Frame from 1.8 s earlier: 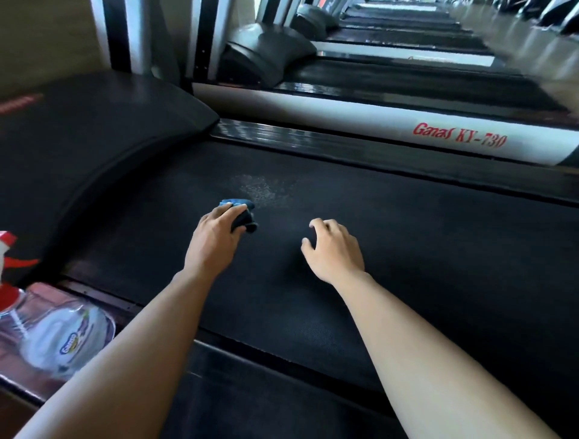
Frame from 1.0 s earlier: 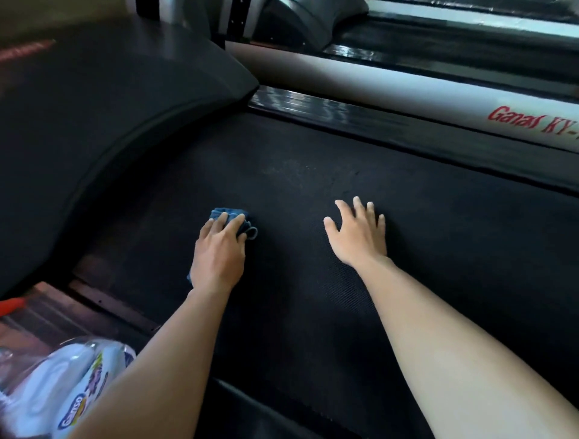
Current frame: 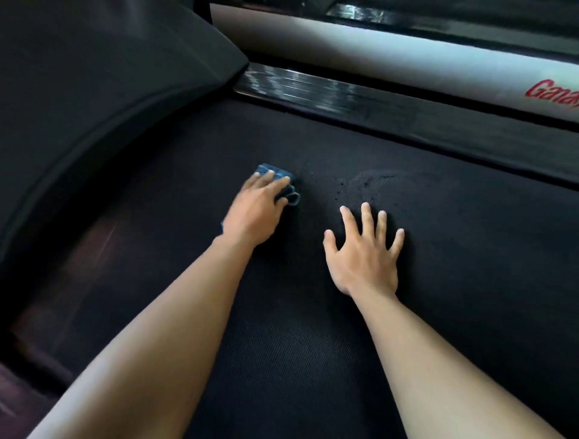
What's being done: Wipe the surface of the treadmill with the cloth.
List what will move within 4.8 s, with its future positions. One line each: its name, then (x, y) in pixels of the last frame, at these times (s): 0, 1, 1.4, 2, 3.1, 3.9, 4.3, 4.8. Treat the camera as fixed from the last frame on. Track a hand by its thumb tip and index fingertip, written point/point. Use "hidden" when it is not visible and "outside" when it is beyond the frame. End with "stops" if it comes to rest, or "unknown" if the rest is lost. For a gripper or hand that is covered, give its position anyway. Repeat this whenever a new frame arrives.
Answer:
blue cloth with a loop: (274, 182) (306, 185) (206, 135) (284, 160) (218, 138) (234, 165) (286, 182) (283, 177)
left hand: (283, 197)/(283, 173) (307, 205)/(313, 182) (215, 145)/(209, 130) (283, 179)/(291, 157) (230, 149)/(223, 132) (248, 178)/(243, 158) (294, 199)/(295, 173) (296, 192)/(291, 170)
right hand: (329, 231)/(347, 205) (333, 231)/(348, 206) (334, 230)/(347, 208) (334, 230)/(348, 208) (332, 230)/(346, 207) (333, 229)/(348, 205) (336, 230)/(348, 206) (378, 235)/(385, 213)

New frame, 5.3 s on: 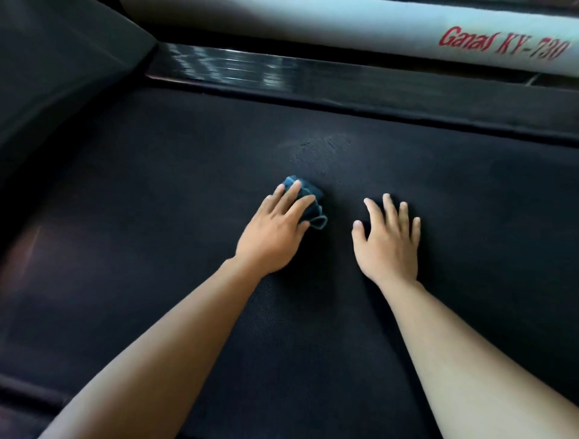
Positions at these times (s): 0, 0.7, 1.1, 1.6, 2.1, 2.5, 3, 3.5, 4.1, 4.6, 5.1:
blue cloth with a loop: (301, 196) (327, 173) (228, 154) (335, 149) (245, 142) (315, 181) (267, 148) (246, 200) (282, 217) (324, 172) (412, 229)
left hand: (304, 222)/(307, 195) (334, 194)/(333, 167) (238, 171)/(231, 148) (337, 171)/(341, 145) (258, 156)/(249, 135) (323, 205)/(320, 174) (280, 165)/(272, 141) (257, 223)/(250, 194) (290, 246)/(286, 214) (338, 188)/(329, 163) (415, 257)/(417, 223)
right hand: (359, 224)/(370, 200) (367, 221)/(373, 197) (365, 220)/(371, 198) (367, 218)/(372, 194) (365, 219)/(372, 195) (367, 219)/(372, 196) (366, 219)/(373, 195) (367, 220)/(374, 197) (369, 220)/(373, 198) (464, 241)/(471, 221) (479, 254)/(490, 231)

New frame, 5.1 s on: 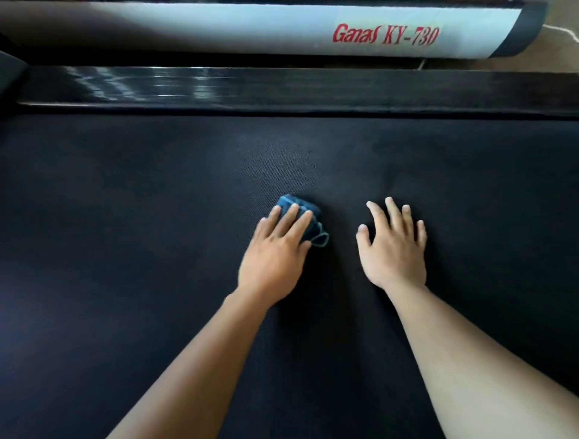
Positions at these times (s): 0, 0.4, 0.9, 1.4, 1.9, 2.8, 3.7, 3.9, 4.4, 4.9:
blue cloth with a loop: (299, 215) (214, 163) (315, 198) (225, 145) (320, 184) (345, 154) (322, 185) (294, 215) (288, 167) (242, 213)
left hand: (305, 242)/(304, 209) (230, 176)/(218, 155) (322, 221)/(322, 191) (238, 157)/(227, 138) (325, 207)/(327, 179) (351, 174)/(353, 149) (327, 207)/(330, 178) (298, 243)/(299, 214) (298, 186)/(293, 160) (251, 238)/(247, 208)

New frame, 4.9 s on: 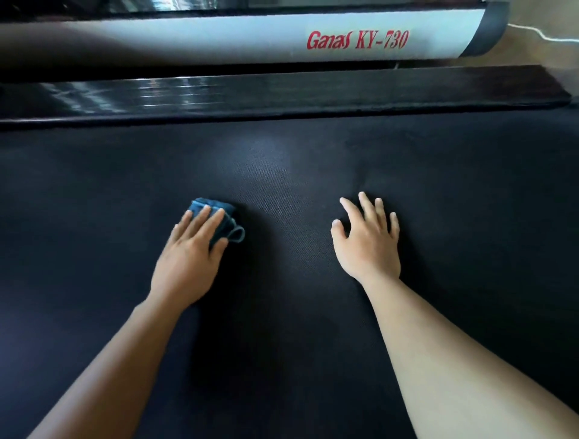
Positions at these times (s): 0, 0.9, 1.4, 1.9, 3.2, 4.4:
blue cloth with a loop: (212, 216) (362, 240) (353, 167) (304, 189) (348, 133) (378, 211)
left hand: (222, 241)/(217, 211) (363, 271)/(369, 239) (359, 188)/(362, 161) (308, 209)/(309, 185) (357, 150)/(354, 126) (370, 233)/(384, 212)
right hand: (338, 221)/(345, 197) (416, 221)/(420, 200) (419, 218)/(420, 198) stops

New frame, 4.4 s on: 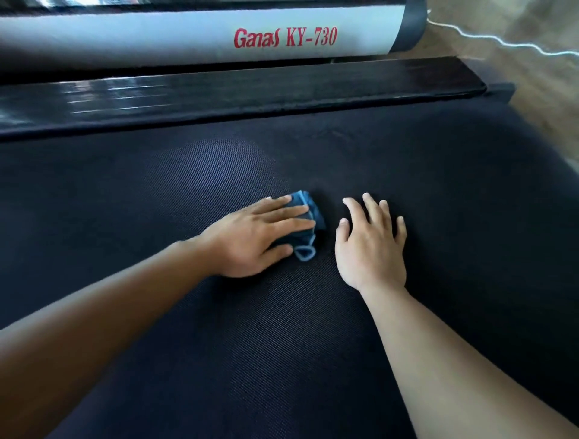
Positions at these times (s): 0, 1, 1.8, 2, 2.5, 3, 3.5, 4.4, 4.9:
blue cloth with a loop: (300, 220) (254, 196) (374, 135) (381, 172) (298, 125) (372, 202) (325, 159) (337, 154) (398, 140)
left hand: (292, 247)/(310, 219) (258, 217)/(261, 186) (384, 152)/(383, 130) (383, 191)/(390, 165) (309, 138)/(301, 118) (368, 225)/(382, 201) (328, 179)/(333, 153) (345, 170)/(343, 146) (405, 156)/(407, 134)
right hand: (346, 220)/(348, 199) (352, 219)/(358, 195) (410, 215)/(423, 193) (411, 216)/(423, 195) (410, 216)/(423, 194) (416, 216)/(424, 195) (415, 216)/(424, 195) (466, 217)/(471, 199) (486, 231)/(491, 211)

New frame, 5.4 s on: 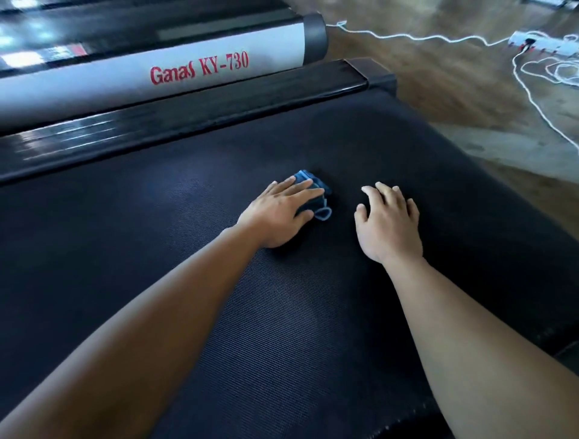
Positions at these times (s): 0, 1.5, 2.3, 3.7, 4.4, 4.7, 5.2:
blue cloth with a loop: (308, 191) (347, 153) (340, 132) (337, 113) (352, 119) (383, 96) (388, 138)
left hand: (311, 208)/(320, 184) (356, 172)/(357, 154) (349, 149)/(349, 132) (343, 129)/(342, 112) (356, 133)/(357, 117) (388, 109)/(391, 96) (388, 158)/(395, 141)
right hand: (363, 206)/(368, 188) (406, 192)/(415, 172) stops

